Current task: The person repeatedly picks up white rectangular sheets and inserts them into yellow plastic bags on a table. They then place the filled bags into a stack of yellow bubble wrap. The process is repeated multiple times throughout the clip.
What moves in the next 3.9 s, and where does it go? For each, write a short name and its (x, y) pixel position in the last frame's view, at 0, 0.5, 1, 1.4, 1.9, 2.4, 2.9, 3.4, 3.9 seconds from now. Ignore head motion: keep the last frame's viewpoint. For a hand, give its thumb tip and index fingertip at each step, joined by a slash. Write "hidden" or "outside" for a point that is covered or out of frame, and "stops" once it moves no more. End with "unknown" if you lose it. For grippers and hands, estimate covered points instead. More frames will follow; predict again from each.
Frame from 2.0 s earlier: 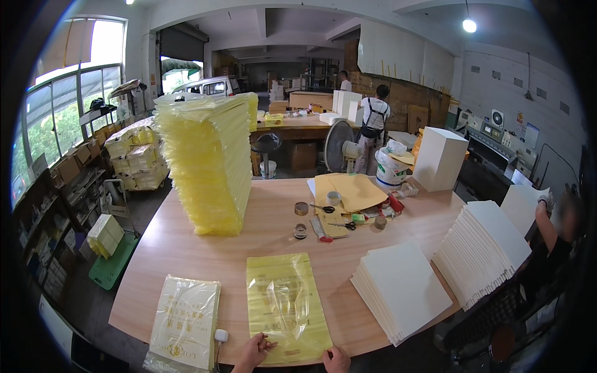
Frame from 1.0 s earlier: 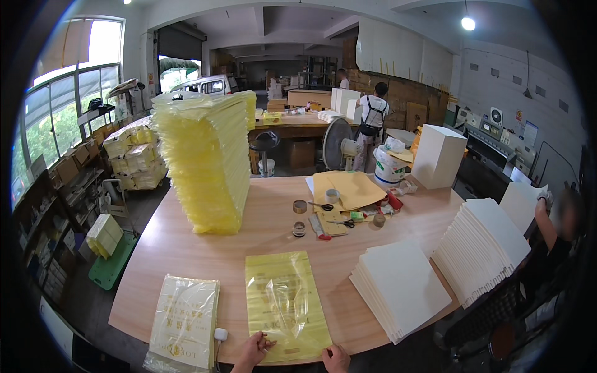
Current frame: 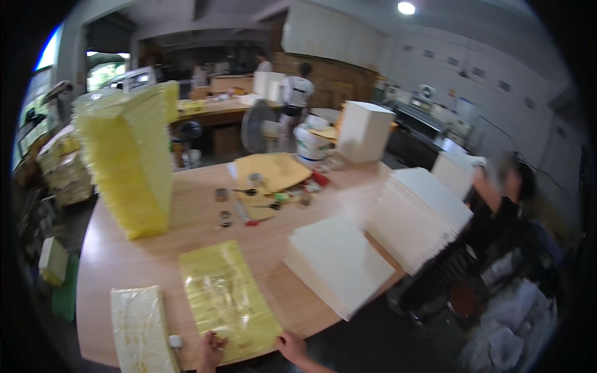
yellow printed plastic bag: (226, 300) (226, 299) (230, 302) (260, 327) (225, 300) (233, 303) (249, 290) (241, 292) (226, 294)
bundle of white sheets: (342, 262) (342, 262) (342, 262) (342, 262) (342, 262) (348, 260) (336, 276) (304, 322) (285, 325)
left hand: (208, 332)/(212, 335) (212, 331)/(215, 333) (244, 328)/(242, 328) outside (263, 347)/(259, 347) (278, 356)/(269, 357) (304, 302)/(319, 307) (295, 336)/(284, 332) (272, 338)/(273, 337)
right hand: (277, 338)/(281, 337) (284, 339)/(287, 338) (276, 351)/(279, 341) (235, 330)/(235, 326) (304, 357)/(302, 357) (352, 313)/(356, 298) (343, 328)/(345, 322) (313, 348)/(315, 335) (298, 353)/(290, 342)

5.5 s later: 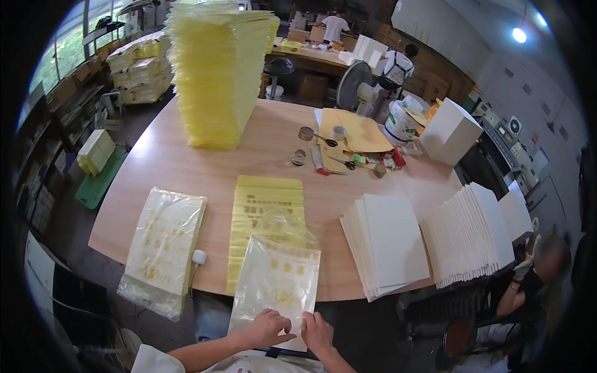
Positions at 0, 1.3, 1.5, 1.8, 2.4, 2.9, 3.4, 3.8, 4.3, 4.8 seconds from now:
yellow printed plastic bag: (278, 280) (163, 243) (148, 240) (159, 240) (165, 245) stops
bundle of white sheets: (276, 292) (167, 236) (151, 236) (161, 236) (167, 240) stops
yellow printed plastic bag: (266, 224) (266, 224) (266, 224) (266, 224) (266, 224) (266, 224) (271, 234) stops
left hand: (287, 329)/(285, 323) (112, 308)/(108, 303) (163, 293)/(152, 277) (192, 290)/(180, 275) (191, 291)/(181, 274) (272, 286)/(265, 282) (271, 285)/(265, 281) (272, 279)/(268, 278) stops
right hand: (303, 325)/(305, 314) (204, 265)/(196, 265) (182, 262)/(182, 263) (185, 270)/(185, 273) (295, 333)/(294, 332) (273, 314)/(271, 312) (273, 318)/(270, 318) stops

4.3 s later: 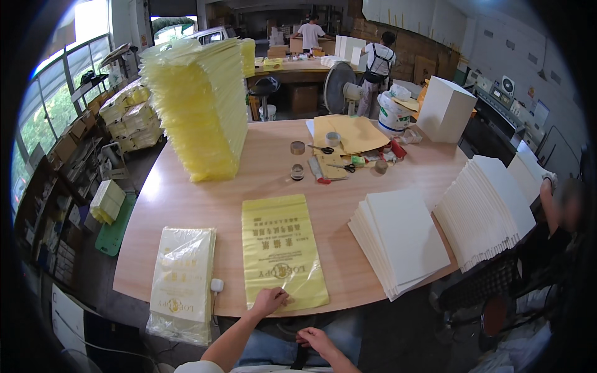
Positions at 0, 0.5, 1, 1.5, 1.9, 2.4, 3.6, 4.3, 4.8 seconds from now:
yellow printed plastic bag: (283, 252) (284, 252) (283, 252) (283, 252) (283, 252) (283, 252) (283, 253) (290, 263) (302, 259)
left hand: (287, 296)/(285, 296) (287, 294)/(285, 297) (286, 295)/(284, 297) (285, 295)/(284, 297) (285, 294)/(284, 297) (285, 294)/(284, 297) (283, 292)/(283, 295) (310, 298)/(314, 296) (318, 314)/(321, 309)
right hand: (300, 332)/(297, 334) (301, 332)/(298, 334) (302, 332)/(299, 334) (302, 332)/(299, 334) (302, 332)/(299, 334) (302, 332)/(299, 334) (294, 323)/(292, 323) (302, 302)/(302, 293) (294, 285)/(294, 279)

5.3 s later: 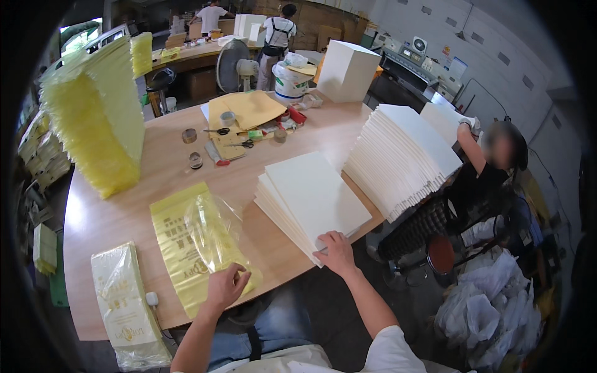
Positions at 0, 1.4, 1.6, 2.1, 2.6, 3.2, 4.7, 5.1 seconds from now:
yellow printed plastic bag: (218, 241) (192, 246) (192, 245) (194, 242) (194, 242) (194, 242) (196, 241) (194, 237)
bundle of white sheets: (317, 198) (237, 286) (243, 286) (242, 286) (243, 288) (239, 286) (240, 287) (267, 284)
left hand: (247, 275)/(240, 272) (235, 282)/(242, 294) (241, 284)/(248, 295) (240, 286)/(245, 294) (240, 288)/(245, 297) (238, 289)/(240, 299) (238, 290)/(240, 299) (195, 272)/(210, 277)
right hand: (318, 251)/(322, 239) (267, 299)/(260, 292) (273, 300)/(267, 296) (270, 302)/(264, 296) (270, 302)/(264, 298) (261, 302)/(257, 294) (260, 304)/(255, 296) (289, 299)/(281, 293)

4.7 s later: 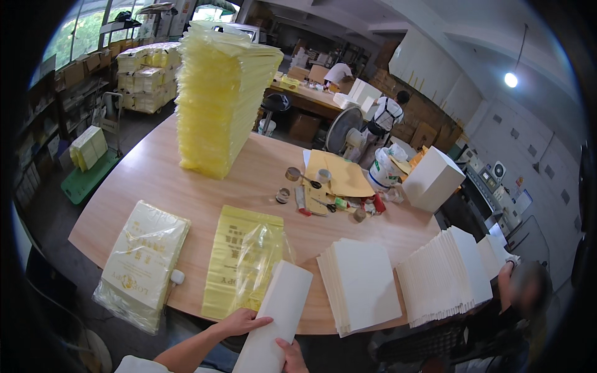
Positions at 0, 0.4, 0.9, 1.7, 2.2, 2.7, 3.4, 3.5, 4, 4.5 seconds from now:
yellow printed plastic bag: (261, 263) (262, 259) (251, 263) (245, 307) (249, 323) (230, 308) (145, 257) stops
bundle of white sheets: (276, 319) (299, 329) (247, 310) (243, 315) (248, 326) (228, 304) (147, 252) stops
yellow printed plastic bag: (235, 262) (235, 262) (235, 262) (235, 262) (235, 262) (235, 262) (235, 262) (235, 262) (235, 262) (252, 266)
left hand: (270, 320)/(261, 327) (244, 286)/(253, 296) (233, 269)/(231, 279) (255, 362)/(249, 358) (201, 359)/(209, 341) (187, 338)/(194, 334) (167, 306)/(157, 290) (164, 307)/(156, 291) (247, 317)/(243, 311) (244, 295)/(238, 297)
right hand: (277, 340)/(274, 332) (305, 349)/(297, 341) (253, 321)/(242, 318) (271, 359)/(276, 351) outside/(269, 368) (257, 338)/(253, 335) (168, 293)/(170, 295) (184, 317)/(185, 318) (271, 347)/(267, 347) (245, 298)/(244, 301)

